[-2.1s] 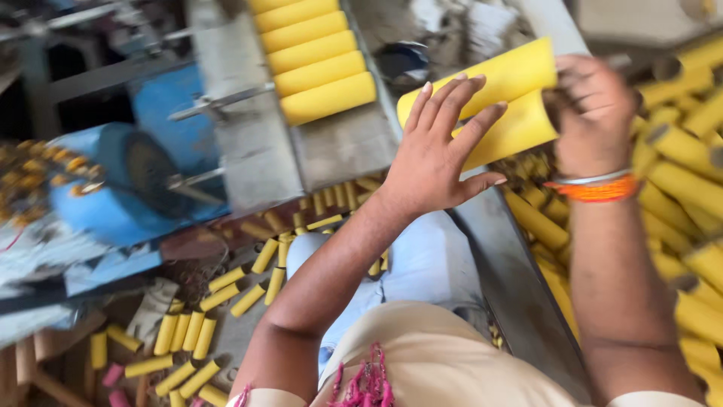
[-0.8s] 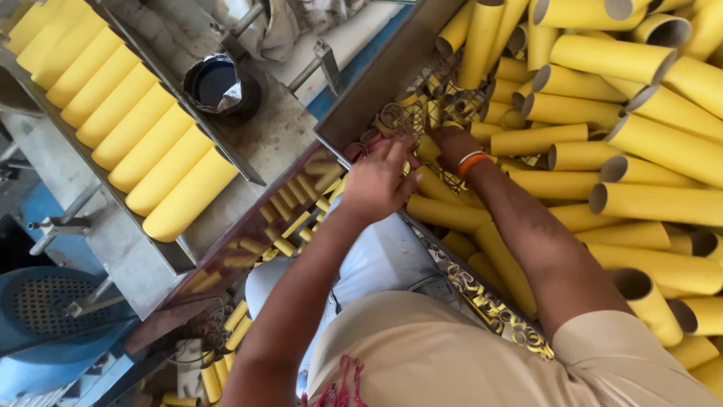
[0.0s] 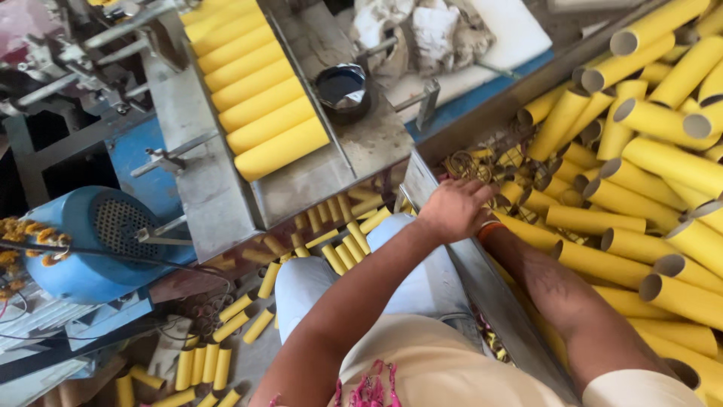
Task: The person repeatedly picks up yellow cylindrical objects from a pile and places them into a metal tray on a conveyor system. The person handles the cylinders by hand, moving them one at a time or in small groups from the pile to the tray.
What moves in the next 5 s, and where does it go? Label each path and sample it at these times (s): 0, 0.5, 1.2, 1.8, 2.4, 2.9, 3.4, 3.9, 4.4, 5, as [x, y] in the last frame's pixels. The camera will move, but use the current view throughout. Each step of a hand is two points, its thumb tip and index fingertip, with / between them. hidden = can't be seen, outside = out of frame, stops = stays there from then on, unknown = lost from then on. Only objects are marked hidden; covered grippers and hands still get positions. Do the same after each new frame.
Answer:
pair of yellow cardboard tubes: hidden [505, 209] [300, 155] [289, 160] [256, 121] stops
pair of yellow cardboard tubes: hidden hidden hidden hidden hidden [547, 191] [354, 144] [297, 155] [288, 151] [278, 164]
left hand: [487, 214]/[494, 189] [430, 228]/[435, 198] [328, 185]/[302, 144] [373, 204]/[357, 157] [488, 238]/[482, 211] [487, 238]/[487, 195] [371, 209]/[344, 168] [320, 186]/[293, 149] [320, 177]/[282, 113] [303, 165]/[285, 130]
right hand: [444, 213]/[436, 206] [510, 175]/[496, 171] [331, 121]/[327, 105] [566, 186]/[576, 177] [528, 247]/[517, 236] [581, 182]/[583, 162] [403, 124]/[405, 108] [336, 136]/[326, 123] [482, 142]/[483, 129] [459, 201]/[447, 173]

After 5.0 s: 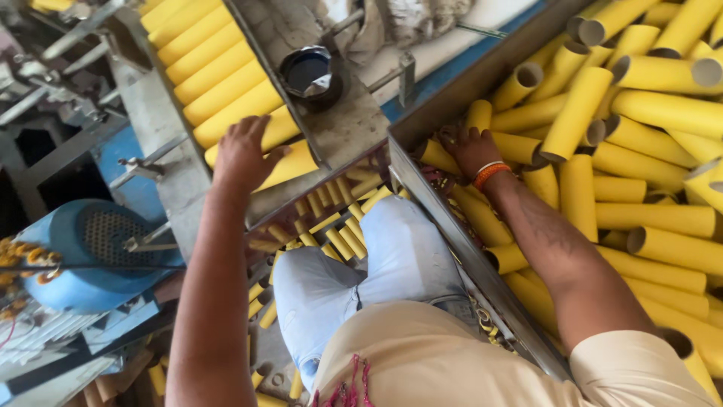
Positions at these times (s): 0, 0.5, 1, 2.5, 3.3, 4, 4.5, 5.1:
pair of yellow cardboard tubes: [262, 150] [267, 129] [262, 119] [201, 61] stops
pair of yellow cardboard tubes: hidden [486, 130] [469, 58] [220, 94] stops
pair of yellow cardboard tubes: hidden hidden hidden [507, 151] [490, 113] [389, 112] [262, 152] [246, 142]
left hand: [289, 148]/[266, 113] [277, 173]/[260, 138] [252, 152]/[226, 126] [437, 210]/[432, 172] [463, 196]/[461, 170] [392, 241]/[388, 219] [302, 181]/[267, 151] [301, 189]/[273, 157]
right hand: [459, 169]/[444, 139] [453, 128]/[459, 128] [550, 46]/[544, 38] [518, 168]/[526, 145] [491, 119]/[499, 86] [456, 80]/[458, 64] [291, 122]/[273, 91] [563, 116]/[576, 97]

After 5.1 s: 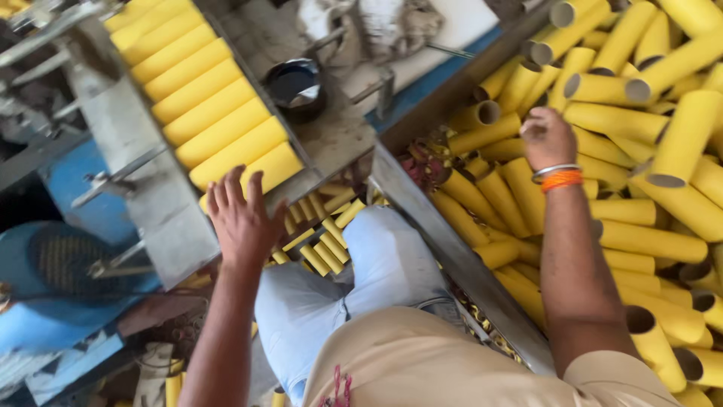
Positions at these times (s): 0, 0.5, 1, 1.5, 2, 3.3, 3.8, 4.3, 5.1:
pair of yellow cardboard tubes: hidden [480, 146] [443, 134] [461, 116] [462, 127] [257, 173] [182, 110] stops
pair of yellow cardboard tubes: hidden hidden hidden hidden hidden hidden [481, 208] [458, 202] [467, 104]
left hand: [286, 202]/[258, 170] [342, 306]/[344, 302] [357, 322]/[353, 313] [310, 293]/[319, 283] [298, 310]/[301, 301] [272, 213]/[245, 170] [278, 210]/[240, 176] [289, 244]/[259, 225] [272, 250]/[239, 229]
right hand: [519, 128]/[528, 112] [498, 146]/[519, 108] [460, 138]/[447, 125] [453, 138]/[448, 134] [439, 132]/[438, 116] [326, 115]/[325, 104] [481, 185]/[484, 169] [459, 184]/[442, 172] [538, 84]/[540, 62]

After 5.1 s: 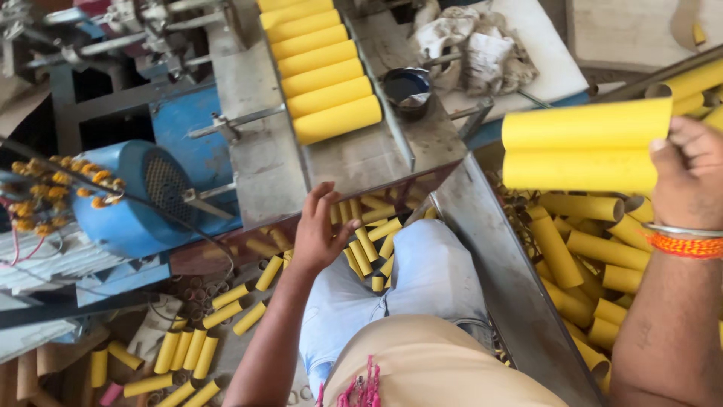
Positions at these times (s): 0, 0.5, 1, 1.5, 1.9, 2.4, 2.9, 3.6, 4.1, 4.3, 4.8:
pair of yellow cardboard tubes: [584, 147] [352, 152] [331, 80] stops
pair of yellow cardboard tubes: hidden hidden [529, 260] [502, 263] [492, 262] [553, 270] [515, 108] [346, 141] [346, 123] stops
pair of yellow cardboard tubes: hidden hidden hidden hidden hidden hidden hidden hidden [590, 173] [603, 175] [547, 187]
left hand: [358, 222]/[336, 195] [354, 189]/[347, 146] [362, 186]/[355, 145] [426, 231]/[423, 201] [408, 240]/[402, 211] [395, 241]/[385, 213] [383, 213]/[363, 173] [340, 177]/[327, 144] [387, 214]/[376, 188] [399, 224]/[395, 200] [439, 246]/[436, 222]
right hand: [655, 149]/[664, 130] [381, 140]/[381, 129] [577, 227]/[594, 200] [502, 238]/[490, 229] [481, 246]/[474, 231] [567, 262]/[554, 243] [579, 101]/[595, 74] [511, 158]/[535, 130] [578, 205]/[597, 170] [583, 196]/[603, 156] [544, 204]/[546, 193]

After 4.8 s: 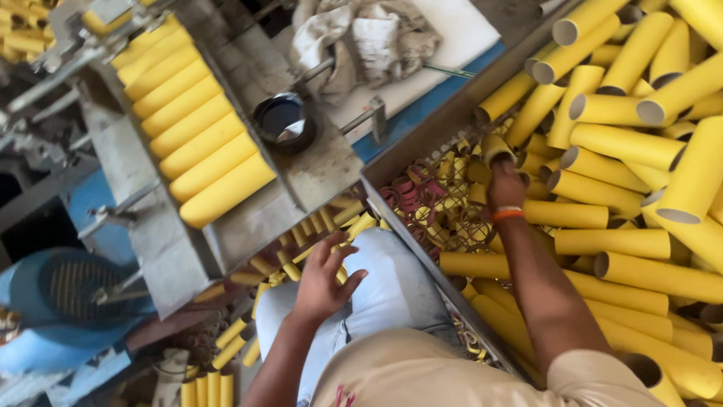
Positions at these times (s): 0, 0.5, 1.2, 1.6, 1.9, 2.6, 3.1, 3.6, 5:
pair of yellow cardboard tubes: [495, 156] [469, 134] [260, 195] [234, 191] stops
pair of yellow cardboard tubes: hidden hidden hidden [609, 212] [611, 202] [605, 182] [365, 183] [306, 210] [227, 183]
left hand: [365, 273]/[354, 249] [338, 287]/[323, 263] [271, 231]/[246, 198] [268, 243]/[235, 215] [314, 258]/[288, 230] [329, 284]/[313, 258] [294, 296]/[273, 272] [278, 302]/[260, 289] [315, 237]/[289, 217]
right hand: [498, 174]/[497, 162] [529, 127]/[543, 94] [306, 159]/[304, 153] [539, 219]/[558, 203] [566, 204]/[584, 185] [609, 167]/[611, 152] [433, 159]/[429, 149] [360, 182]/[357, 170] [552, 228]/[566, 219]

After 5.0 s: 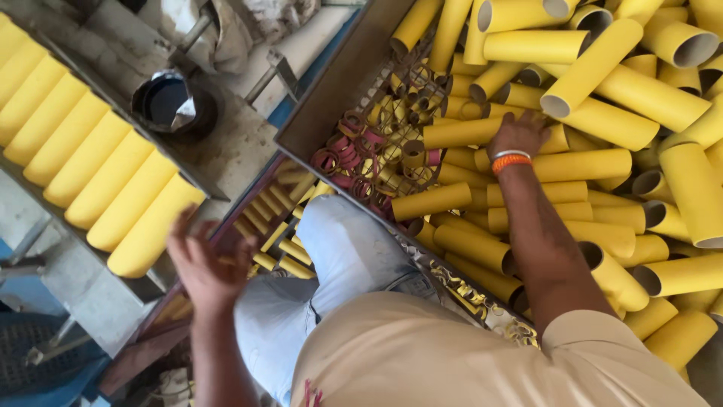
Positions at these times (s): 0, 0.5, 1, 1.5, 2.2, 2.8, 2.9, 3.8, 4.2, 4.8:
pair of yellow cardboard tubes: hidden hidden hidden [439, 133] [436, 109] [319, 111] [190, 160] [95, 215] stops
pair of yellow cardboard tubes: hidden hidden hidden hidden hidden hidden hidden [470, 122] [461, 101] [385, 90]
left hand: [251, 228]/[211, 218] [326, 261]/[329, 261] [318, 357]/[317, 343] [231, 392]/[219, 371] [236, 382]/[209, 353] [210, 324]/[143, 292] [201, 285]/[123, 249] [250, 254]/[213, 232] [312, 268]/[291, 242] [288, 280]/[268, 260]
right hand: [496, 136]/[507, 122] [550, 121]/[556, 102] [471, 148]/[491, 135] [418, 148]/[437, 121] [433, 132]/[429, 122] [390, 74]/[383, 32] [248, 110]/[231, 54] [474, 135]/[484, 112] [442, 128]/[450, 104] [436, 66]/[431, 64]

